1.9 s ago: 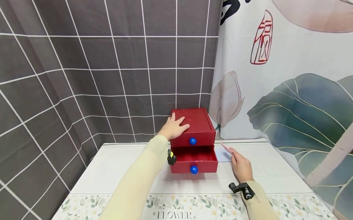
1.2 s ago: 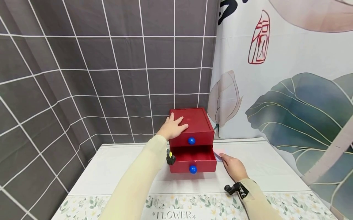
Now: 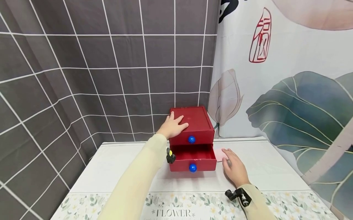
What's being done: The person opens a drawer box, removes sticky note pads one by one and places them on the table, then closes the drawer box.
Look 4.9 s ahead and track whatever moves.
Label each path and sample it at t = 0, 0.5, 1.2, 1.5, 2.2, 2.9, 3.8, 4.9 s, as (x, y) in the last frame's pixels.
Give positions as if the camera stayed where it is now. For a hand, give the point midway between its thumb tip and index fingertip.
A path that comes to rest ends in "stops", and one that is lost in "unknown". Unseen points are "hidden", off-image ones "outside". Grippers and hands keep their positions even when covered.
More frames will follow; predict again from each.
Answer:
red drawer with blue knob: (192, 162) (192, 162) (193, 162) (193, 162) (192, 155) (192, 151) stops
right hand: (226, 155) (220, 160) (194, 171) (195, 170) (193, 161) (193, 155) (194, 154) (193, 164)

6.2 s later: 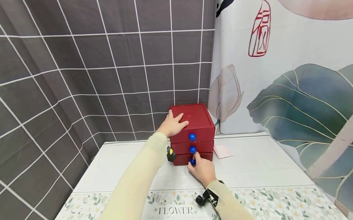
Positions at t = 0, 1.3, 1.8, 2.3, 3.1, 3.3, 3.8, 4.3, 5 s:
red drawer with blue knob: (192, 160) (194, 168) (195, 171) stops
right hand: (194, 162) (196, 176) (197, 179) (197, 182) (198, 171) (196, 166) (193, 173) (194, 173) (195, 169)

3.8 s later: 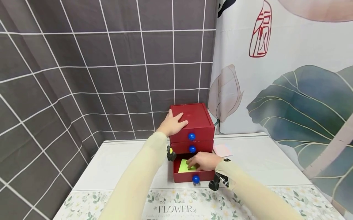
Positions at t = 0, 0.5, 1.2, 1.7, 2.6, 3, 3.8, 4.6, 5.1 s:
neon yellow-green sticky note pad: (188, 166) (187, 166) (186, 163) (189, 162) (208, 148) (214, 148) (224, 143) (220, 146) (219, 149)
right hand: (193, 172) (194, 172) (195, 168) (198, 162) (218, 150) (225, 150) (234, 149) (228, 149) (224, 153)

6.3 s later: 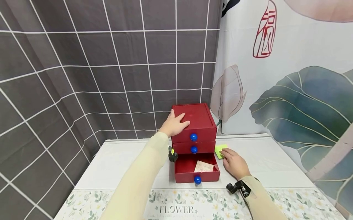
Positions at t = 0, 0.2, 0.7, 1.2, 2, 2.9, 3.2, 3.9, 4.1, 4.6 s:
patterned note pad with pale green back: (204, 167) (204, 167) (204, 167) (201, 167) (200, 167) (196, 165) (196, 163) (198, 159) (202, 156) (212, 151)
right hand: (225, 156) (224, 156) (218, 157) (207, 170) (206, 171) (206, 167) (205, 168) (210, 160) (212, 157) (223, 150)

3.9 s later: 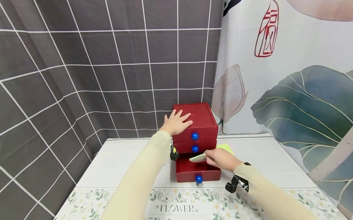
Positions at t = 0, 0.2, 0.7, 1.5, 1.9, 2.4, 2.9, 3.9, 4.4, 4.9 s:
patterned note pad with pale green back: (199, 158) (202, 155) (213, 150) (224, 146) (226, 147) (225, 146) (224, 147) (224, 150) stops
right hand: (210, 160) (213, 156) (224, 149) (234, 145) (236, 144) (235, 143) (234, 142) (234, 147) (232, 147) (219, 159)

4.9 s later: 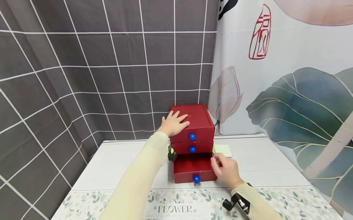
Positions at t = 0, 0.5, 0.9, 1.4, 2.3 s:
red drawer with blue knob: (196, 172) (195, 172) (195, 172) (194, 169) (193, 161)
right hand: (216, 159) (197, 179) (195, 184) (194, 177) (192, 164)

